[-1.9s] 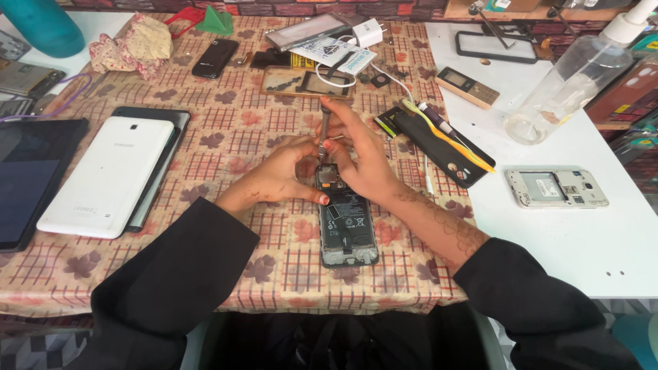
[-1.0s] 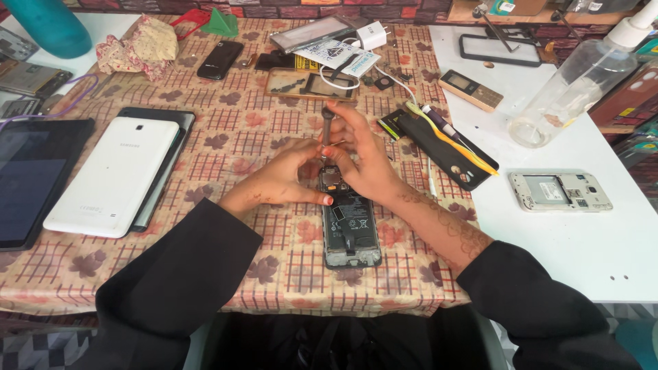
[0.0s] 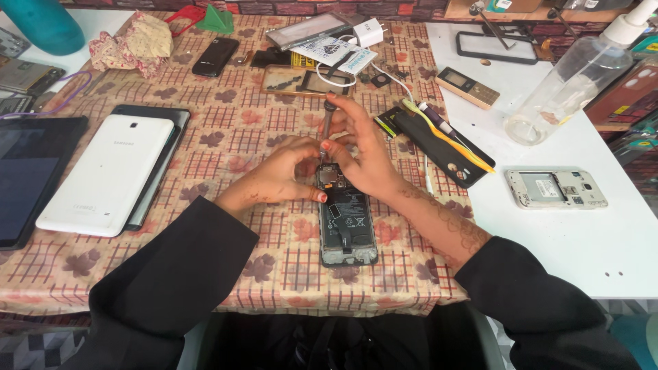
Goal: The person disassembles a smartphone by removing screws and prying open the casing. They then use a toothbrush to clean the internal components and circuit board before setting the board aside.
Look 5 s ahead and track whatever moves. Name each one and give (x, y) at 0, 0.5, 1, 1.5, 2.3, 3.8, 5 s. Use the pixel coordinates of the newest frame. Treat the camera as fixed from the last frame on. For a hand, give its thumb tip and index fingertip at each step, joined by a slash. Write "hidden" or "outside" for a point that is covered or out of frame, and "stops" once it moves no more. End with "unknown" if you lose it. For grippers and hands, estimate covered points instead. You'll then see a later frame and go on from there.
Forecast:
silver precision screwdriver: (326, 132) (329, 127) (325, 133) (333, 123) (373, 123) (365, 128) (362, 126)
left hand: (323, 203)/(327, 157) (323, 200)/(322, 155) (315, 170)/(317, 158) (313, 166)/(314, 159) (269, 163)/(279, 152) (307, 176)/(301, 163) (319, 173)/(320, 157)
right hand: (323, 144)/(330, 95) (327, 139)/(337, 90) (328, 143)/(334, 96) (333, 133)/(343, 86) (376, 132)/(385, 88) (361, 136)/(372, 95) (360, 142)/(363, 91)

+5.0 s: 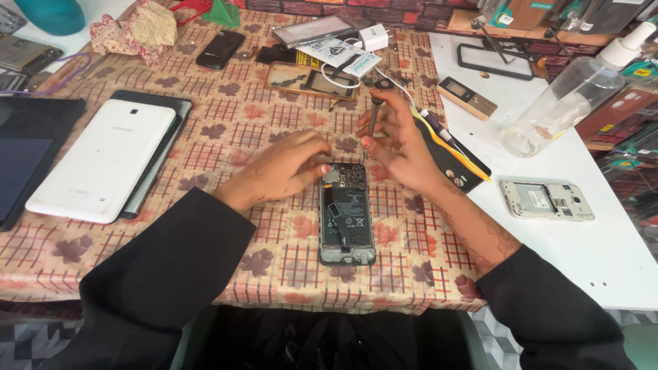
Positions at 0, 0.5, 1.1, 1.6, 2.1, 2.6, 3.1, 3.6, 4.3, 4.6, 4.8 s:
left hand: (325, 172)/(327, 157) (336, 199)/(346, 172) (338, 209)/(346, 172) (335, 212)/(342, 177) (335, 212)/(341, 177) (333, 211)/(340, 178) (333, 212)/(340, 177) (332, 211)/(340, 177) (337, 195)/(337, 175) (198, 94)/(264, 145) (180, 84)/(252, 136)
right hand: (367, 144)/(374, 94) (367, 141)/(377, 94) (363, 145)/(377, 95) (365, 144)/(374, 96) (373, 136)/(387, 85) (375, 139)/(386, 84) (373, 139)/(384, 91) (370, 143)/(378, 98) (373, 141)/(379, 91) (372, 140)/(375, 93) (370, 140)/(374, 93)

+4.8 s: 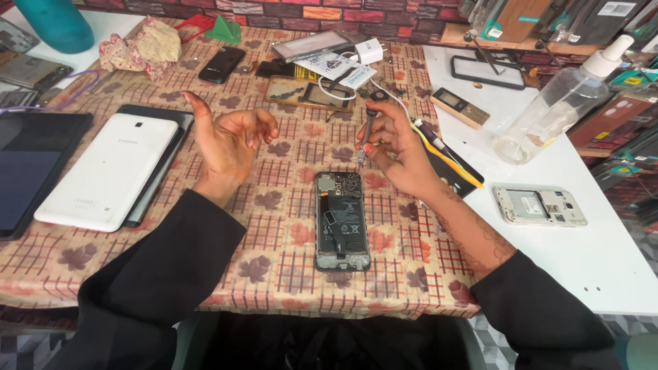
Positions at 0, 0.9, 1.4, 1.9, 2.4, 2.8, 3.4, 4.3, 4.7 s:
left hand: (183, 100)/(251, 148) (326, 210)/(335, 179) (327, 210)/(336, 178) (329, 207)/(339, 178) (329, 207)/(340, 180) (329, 207)/(340, 180) (329, 208)/(340, 180) (328, 207)/(338, 180) (331, 195)/(337, 176)
right hand: (366, 151)/(368, 105) (360, 154)/(371, 103) (361, 154)/(370, 109) (362, 150)/(370, 111) (365, 148)/(371, 109) (364, 149)/(372, 108) (366, 146)/(372, 104) (368, 150)/(371, 103) (373, 145)/(383, 98)

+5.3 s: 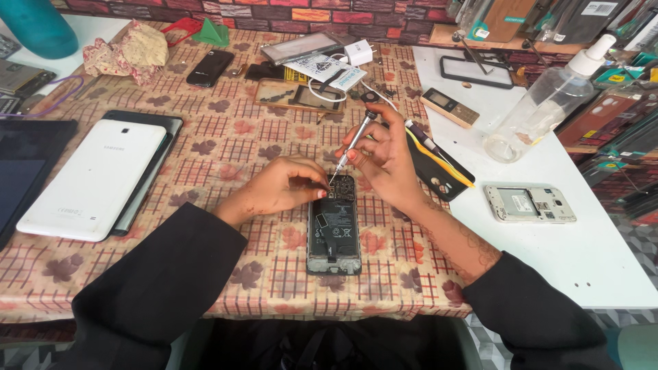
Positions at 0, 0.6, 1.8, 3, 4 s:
silver precision screwdriver: (352, 145) (355, 145) (352, 154) (354, 156) (353, 161)
left hand: (321, 197)/(325, 187) (289, 178)/(290, 170) (288, 171)/(283, 155) (308, 203)/(309, 178) (307, 202)/(308, 178)
right hand: (349, 154)/(367, 105) (350, 153)/(370, 105) (344, 163)/(355, 117) (345, 164)/(351, 121) (356, 167)/(350, 128)

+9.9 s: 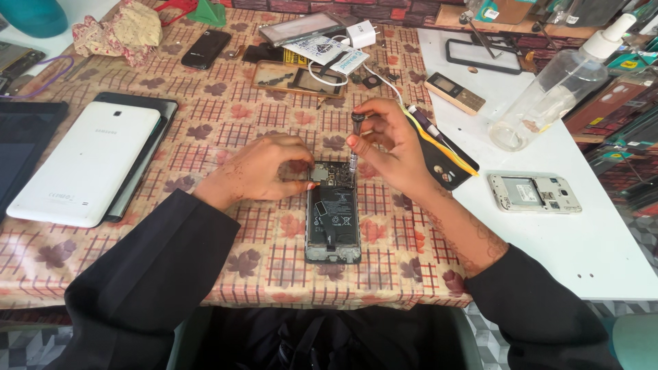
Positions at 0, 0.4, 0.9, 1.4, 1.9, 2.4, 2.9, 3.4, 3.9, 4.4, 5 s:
right hand: (350, 140)/(360, 110) (351, 141)/(353, 112) (349, 141)/(356, 109) (355, 137)/(355, 110) (348, 143)/(353, 113) (351, 140)/(356, 110) (347, 145)/(352, 113) (349, 141)/(357, 112) (349, 143)/(357, 112) (362, 132)/(369, 105) (357, 133)/(385, 117)

